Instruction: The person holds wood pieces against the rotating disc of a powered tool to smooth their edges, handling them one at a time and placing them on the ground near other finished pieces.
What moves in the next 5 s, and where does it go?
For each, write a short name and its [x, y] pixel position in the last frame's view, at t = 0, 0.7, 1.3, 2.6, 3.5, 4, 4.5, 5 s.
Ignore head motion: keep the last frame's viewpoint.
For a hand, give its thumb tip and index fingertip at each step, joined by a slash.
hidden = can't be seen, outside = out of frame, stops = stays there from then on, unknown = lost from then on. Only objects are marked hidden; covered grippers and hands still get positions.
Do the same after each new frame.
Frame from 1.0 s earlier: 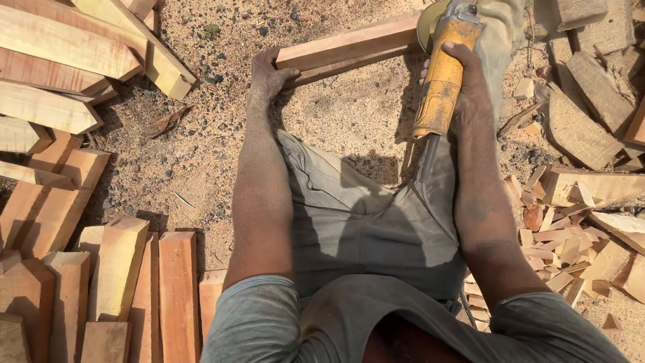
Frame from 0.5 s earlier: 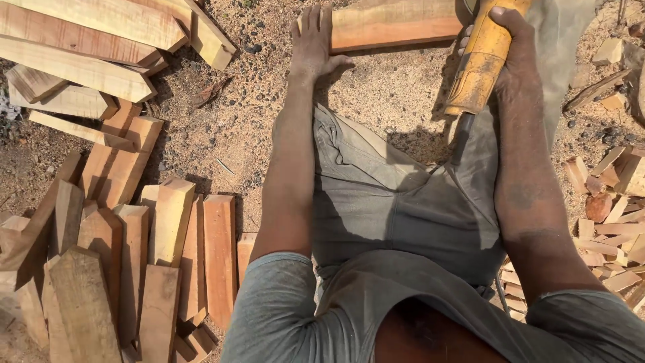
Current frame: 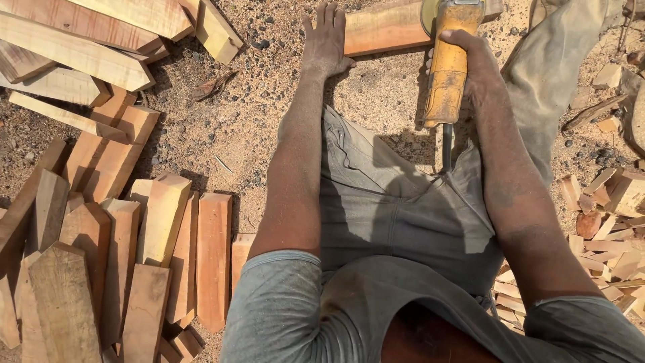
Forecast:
yellow angle grinder: [450, 57] [467, 60] [481, 60] [495, 56] [422, 63] [453, 54] [413, 70] [453, 62]
pale reddish wood plank: [405, 25] [415, 27] [418, 20] [389, 24] [377, 26] [392, 23] [374, 21] [396, 18]
left hand: [351, 61]/[336, 12] [355, 58]/[344, 14] [345, 51]/[340, 16] [400, 61]/[370, 77] [335, 64]/[323, 15] [339, 63]/[328, 20] [328, 47]/[321, 16] [334, 56]/[325, 17]
right hand: [446, 37]/[438, 41] [474, 26]/[460, 31] [483, 31]/[468, 40] [513, 16]/[494, 17] [413, 37]/[408, 40] [452, 18]/[440, 25] [407, 53]/[402, 58] [450, 38]/[440, 44]

